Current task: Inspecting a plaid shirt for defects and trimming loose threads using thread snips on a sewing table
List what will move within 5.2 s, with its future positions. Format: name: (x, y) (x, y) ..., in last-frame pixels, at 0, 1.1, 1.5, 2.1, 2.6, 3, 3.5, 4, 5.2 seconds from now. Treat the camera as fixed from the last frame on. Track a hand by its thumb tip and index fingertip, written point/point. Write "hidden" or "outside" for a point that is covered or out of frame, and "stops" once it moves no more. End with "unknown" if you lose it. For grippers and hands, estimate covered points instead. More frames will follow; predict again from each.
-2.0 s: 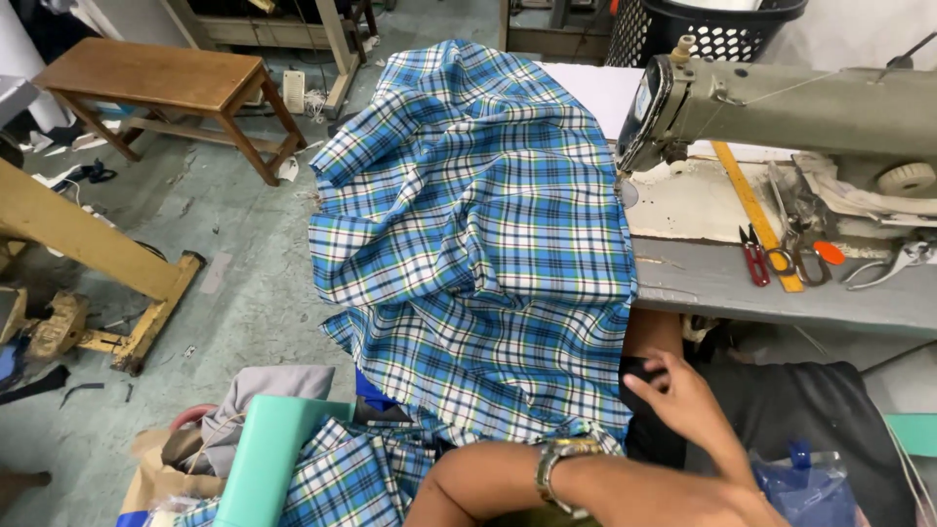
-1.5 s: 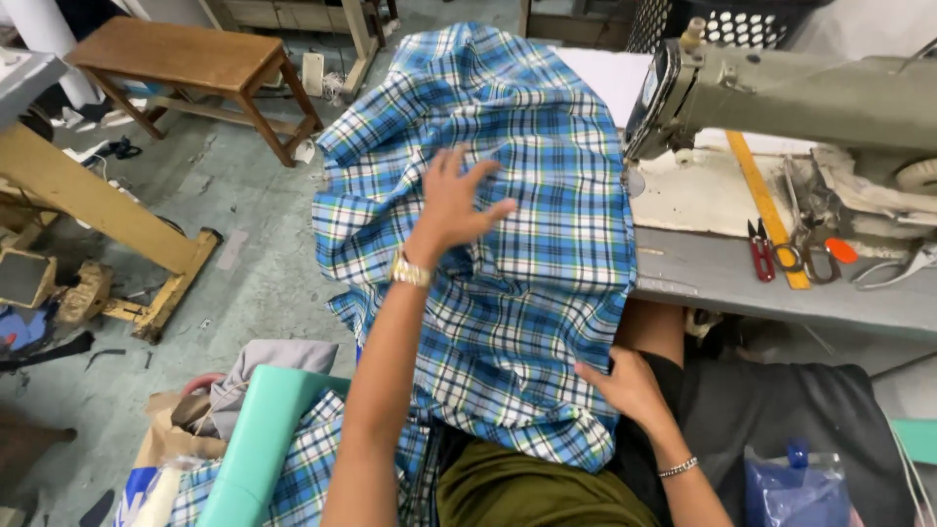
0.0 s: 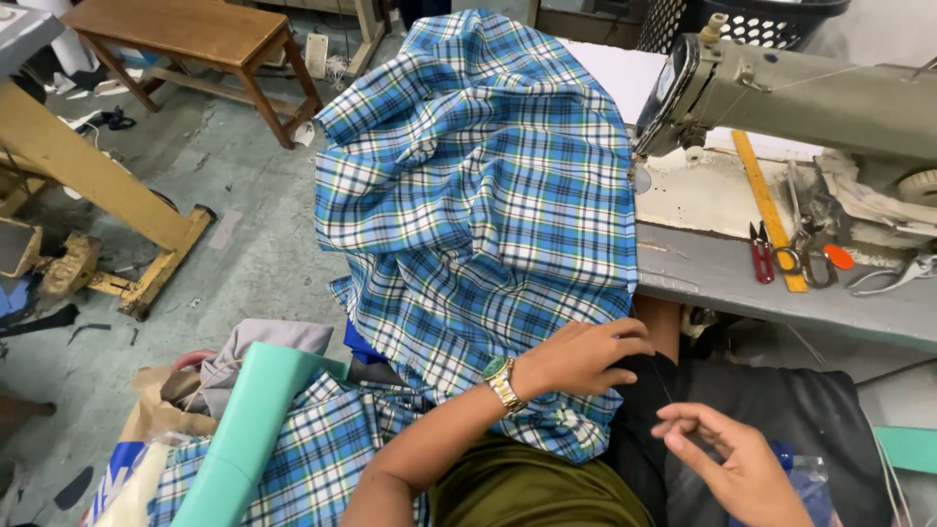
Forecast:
red thread snips: (761, 253) (761, 253) (755, 256) (676, 296) (672, 294) (671, 256) (658, 224) (676, 286) (641, 336)
left hand: (634, 379)/(654, 347) (623, 342)/(626, 326) (582, 346)/(623, 327) (588, 340)/(612, 307) (590, 342)/(608, 309) (593, 345)/(613, 312) (589, 349)/(608, 315) (585, 357)/(605, 323) (559, 355)/(582, 323)
right hand: (669, 432)/(656, 418) (737, 277)/(762, 255) (759, 270)/(755, 265) (687, 304)/(686, 302) (655, 300)/(668, 302) (658, 259)/(673, 262) (647, 227)/(659, 234) (666, 291)/(672, 294) (624, 347)/(629, 338)

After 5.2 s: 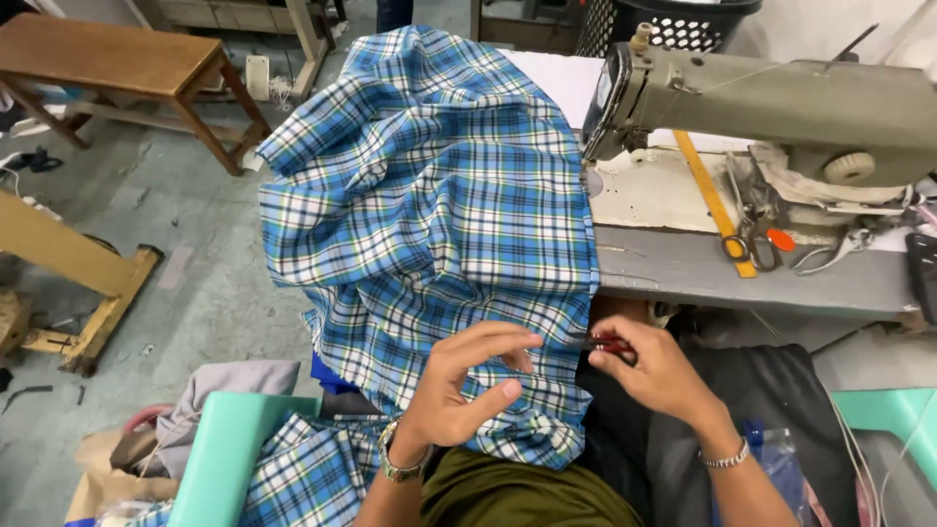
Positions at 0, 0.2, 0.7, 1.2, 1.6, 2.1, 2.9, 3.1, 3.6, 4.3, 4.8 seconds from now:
red thread snips: (605, 344) (611, 286) (572, 154) (613, 336) (630, 387) (623, 404) (627, 373) (669, 296) (679, 238) (694, 238) (693, 240)
left hand: (522, 381)/(542, 344) (505, 392)/(526, 362) (474, 404)/(496, 381) (450, 381)/(471, 355) (454, 379)/(470, 341) (457, 386)/(472, 343) (302, 352)/(315, 322) (146, 337)/(152, 314) (227, 297)/(165, 292) (451, 208)/(433, 178) (449, 208)/(430, 178)
right hand: (590, 354)/(595, 343) (575, 293)/(582, 235) (522, 159)/(548, 75) (594, 344)/(599, 343) (605, 390)/(606, 390) (607, 410)/(605, 410) (613, 383)/(612, 368) (660, 307)/(663, 290) (679, 247)/(680, 221) (693, 238)/(678, 220) (684, 240)/(678, 219)

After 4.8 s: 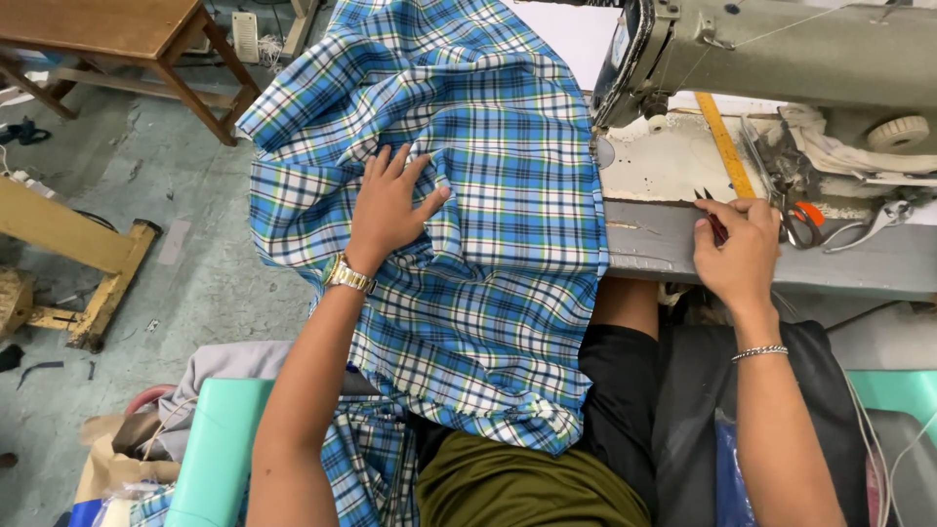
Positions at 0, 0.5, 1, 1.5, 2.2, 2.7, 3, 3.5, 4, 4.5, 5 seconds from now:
blue plaid shirt: (438, 206) (438, 206) (438, 206) (438, 206) (438, 206) (431, 213) (432, 234) (453, 270) (438, 211) (435, 192) (441, 185)
left hand: (447, 190)/(426, 156) (446, 189)/(423, 157) (446, 190)/(422, 158) (444, 190)/(421, 159) (436, 193)/(424, 162) (391, 194)/(391, 162) (367, 185)/(337, 157) (369, 193)/(347, 162) (379, 155)/(356, 156) (418, 135)/(389, 98) (602, 209)/(612, 202)
right hand: (706, 222)/(699, 199) (705, 222)/(700, 200) (704, 223)/(699, 201) (705, 223)/(699, 201) (696, 252)/(695, 251) (548, 379)/(554, 370) (574, 480)/(544, 414) outside/(600, 504) (620, 379)/(636, 326) (570, 313)/(587, 333) (600, 291)/(600, 297)

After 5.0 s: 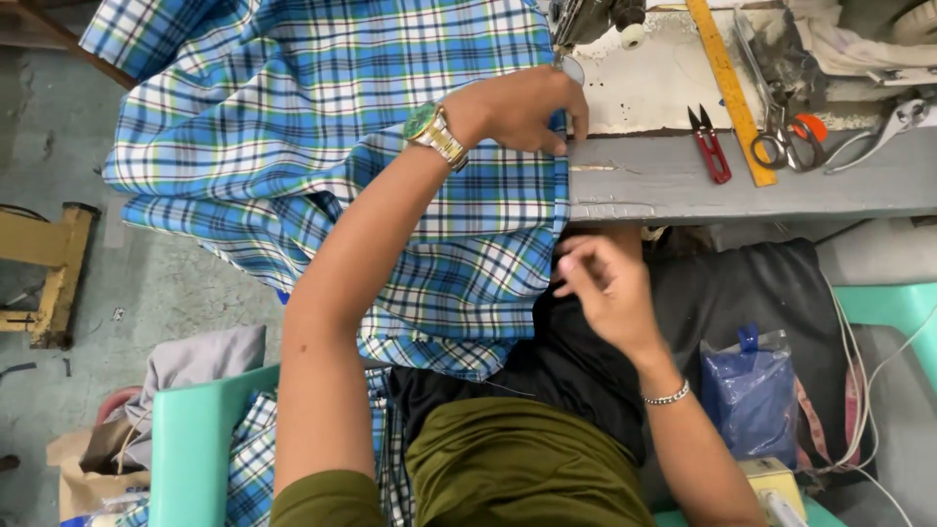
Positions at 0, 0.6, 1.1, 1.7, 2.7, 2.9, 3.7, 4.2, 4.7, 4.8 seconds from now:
blue plaid shirt: (366, 143) (357, 144) (356, 145) (356, 144) (358, 143) (358, 142) (354, 145) (352, 145) stops
left hand: (563, 154)/(574, 144) (566, 138)/(562, 144) (568, 163)/(568, 154) (572, 165)/(571, 154) (564, 164)/(569, 162) (561, 166)/(566, 164) (554, 157)/(565, 169) (549, 159)/(558, 168) (542, 168)/(557, 170) (543, 169)/(561, 171)
right hand: (565, 259)/(566, 264) (552, 182)/(557, 188) (560, 182)/(562, 196) (566, 191)/(565, 191) (557, 207)/(569, 187) (563, 203)/(564, 190) (560, 203)/(559, 198) (553, 201)/(564, 231) (554, 207)/(554, 217) (558, 209)/(557, 196)

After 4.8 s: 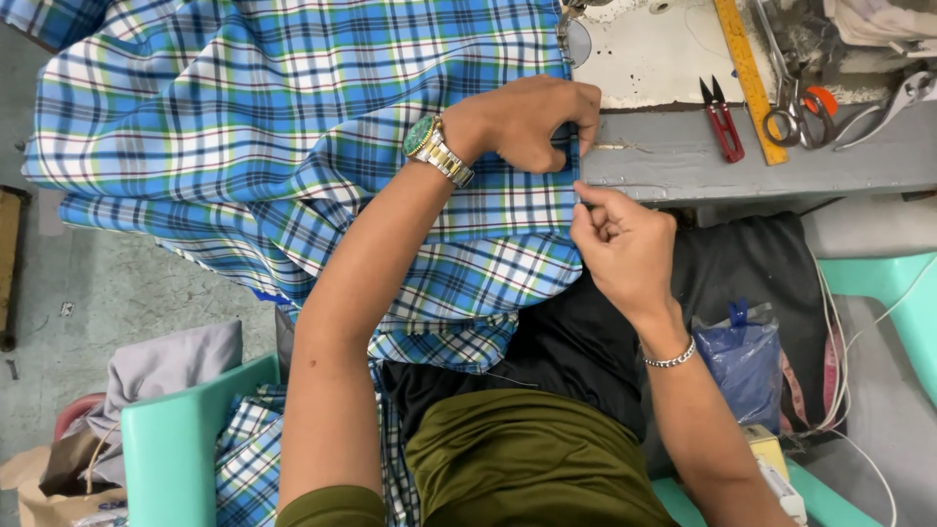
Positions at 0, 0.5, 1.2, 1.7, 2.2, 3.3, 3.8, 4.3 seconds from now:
left hand: (555, 156)/(575, 158) (580, 156)/(588, 149) (582, 127)/(576, 146) (587, 145)/(572, 148) (581, 144)/(562, 150) (579, 151)/(572, 151) (578, 68)/(580, 62) (589, 97)/(546, 103)
right hand: (577, 204)/(575, 189) (589, 206)/(589, 186) (585, 168)/(589, 168) (586, 178)/(593, 174) (591, 183)/(592, 175) (587, 155)/(590, 188) (590, 154)/(595, 193) (593, 164)/(605, 184)

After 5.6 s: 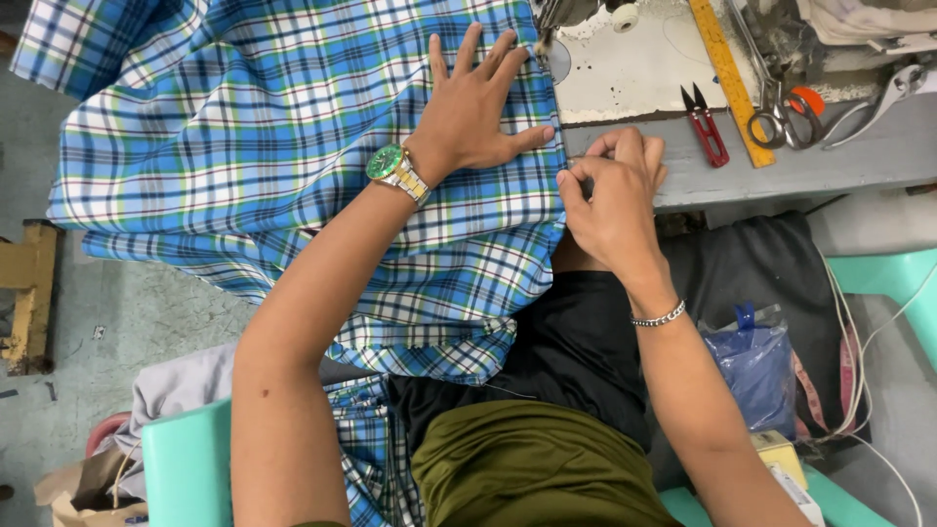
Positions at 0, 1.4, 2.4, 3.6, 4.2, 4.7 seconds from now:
blue plaid shirt: (337, 152) (326, 136) (327, 136) (326, 113) (344, 92) (354, 79)
left hand: (552, 134)/(526, 49) (539, 89)/(525, 21) (546, 96)/(531, 23) outside outside outside
right hand: (563, 173)/(570, 193) (551, 120)/(559, 144) (549, 110)/(563, 141) (551, 256)/(551, 242) (558, 310)/(526, 296) (530, 380)/(518, 372)

